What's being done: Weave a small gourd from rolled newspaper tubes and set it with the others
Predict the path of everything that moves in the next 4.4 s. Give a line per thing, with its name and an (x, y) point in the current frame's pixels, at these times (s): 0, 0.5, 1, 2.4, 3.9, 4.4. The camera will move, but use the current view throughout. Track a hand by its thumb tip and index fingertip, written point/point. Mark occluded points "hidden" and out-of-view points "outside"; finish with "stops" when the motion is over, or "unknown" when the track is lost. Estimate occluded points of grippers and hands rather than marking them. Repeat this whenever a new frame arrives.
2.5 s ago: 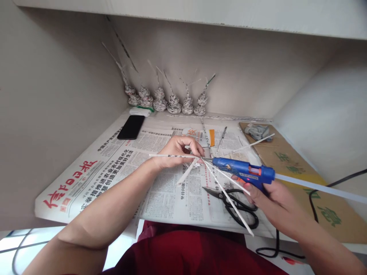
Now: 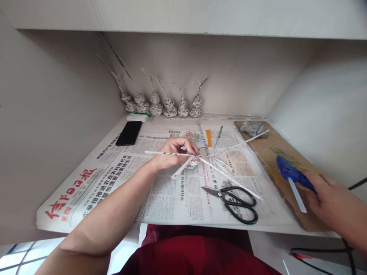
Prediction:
blue hot glue gun: (288, 170) (290, 160) (285, 158) stops
right hand: (303, 182)/(297, 173) (304, 168)/(293, 160) (292, 164)/(294, 160) (202, 153)/(202, 153) (206, 153)/(204, 157) (207, 153)/(206, 149)

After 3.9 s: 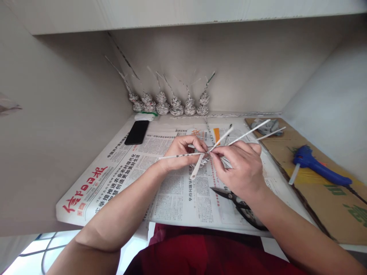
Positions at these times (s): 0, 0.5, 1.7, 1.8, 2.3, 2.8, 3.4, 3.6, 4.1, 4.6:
left hand: (209, 159)/(202, 155) (209, 159)/(201, 154) (209, 159)/(201, 154) (210, 159)/(202, 153) (211, 160)/(204, 149) (209, 155)/(202, 144) (210, 157)/(207, 151) (210, 149)/(205, 149) (207, 146)/(205, 147) (208, 147)/(205, 149)
right hand: (215, 152)/(214, 156) (216, 153)/(216, 148) (220, 151)/(221, 148) (219, 152)/(220, 150) (215, 153)/(213, 154) (227, 149)/(225, 141) (214, 156)/(214, 154) (214, 157)/(214, 156) (215, 166)/(212, 166) (212, 165)/(207, 160)

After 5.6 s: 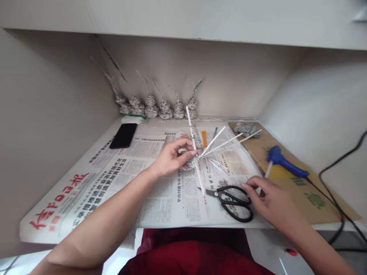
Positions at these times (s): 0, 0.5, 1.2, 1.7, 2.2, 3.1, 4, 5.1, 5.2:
blue hot glue gun: (279, 157) (279, 156) (249, 172) (236, 173) (234, 173) (261, 169) (287, 160) (273, 158) (273, 158)
left hand: (199, 153)/(196, 151) (199, 153)/(196, 154) (196, 163)/(201, 155) (199, 167)/(202, 156) (200, 167)/(202, 157) (200, 166)/(200, 159) (198, 163)/(199, 156) (200, 166)/(203, 160) (201, 165)/(204, 161)
right hand: (248, 184)/(249, 187) (289, 167)/(287, 157) (247, 187)/(238, 182) (237, 186)/(232, 180) (237, 186)/(234, 185) (257, 180)/(258, 191) (293, 169)/(297, 158) (205, 167)/(205, 169) (206, 168)/(206, 169)

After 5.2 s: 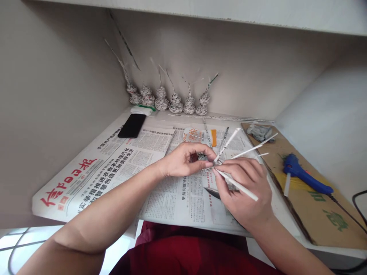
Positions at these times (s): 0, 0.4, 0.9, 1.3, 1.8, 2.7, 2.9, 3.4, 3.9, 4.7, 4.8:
unfinished woven newspaper gourd with long spokes: (204, 160) (208, 164) (209, 164) (211, 164) (211, 165) (207, 165) (205, 165) (207, 159) stops
left hand: (213, 166)/(215, 162) (215, 163)/(213, 165) (215, 165)/(213, 166) (216, 166)/(215, 166) (217, 167)/(216, 166) (214, 179)/(216, 166) (213, 178)/(214, 167) (212, 165)/(218, 155) (216, 167)/(218, 157) stops
right hand: (217, 169)/(218, 171) (223, 170)/(224, 175) (225, 169)/(228, 174) (226, 172)/(225, 169) (222, 172)/(220, 170) (218, 172)/(219, 170) (217, 172)/(218, 170) (220, 170)/(220, 164) (223, 169)/(219, 166) (227, 172)/(219, 165) (228, 173)/(221, 162)

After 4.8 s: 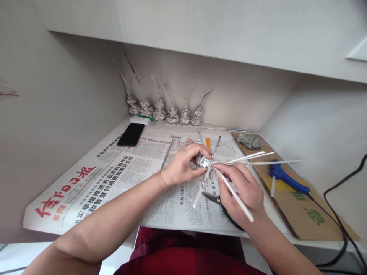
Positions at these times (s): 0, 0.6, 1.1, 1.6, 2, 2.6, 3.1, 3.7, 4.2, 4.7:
unfinished woven newspaper gourd with long spokes: (204, 162) (200, 156) (198, 158) (198, 152) (201, 151) (201, 153) (201, 154) (201, 157) (203, 160) (204, 161)
left hand: (211, 170)/(209, 160) (206, 156)/(198, 147) (203, 150)/(197, 146) (203, 156)/(198, 148) (204, 159)/(200, 153) (204, 162)/(202, 155) (203, 165)/(203, 156) (206, 164)/(205, 156) (207, 163)/(203, 155) (207, 161)/(202, 155)
right hand: (221, 175)/(215, 166) (220, 175)/(223, 183) (206, 153)/(205, 147) (205, 154)/(207, 151) (207, 158)/(209, 155) (207, 159)/(208, 155) (207, 160)/(207, 157) (206, 160)/(207, 159) (206, 158)/(208, 159) (207, 156)/(209, 158)

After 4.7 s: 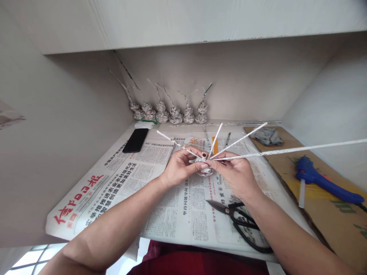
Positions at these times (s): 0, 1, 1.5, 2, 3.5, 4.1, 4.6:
unfinished woven newspaper gourd with long spokes: (205, 167) (203, 168) (204, 169) (201, 171) (203, 176) stops

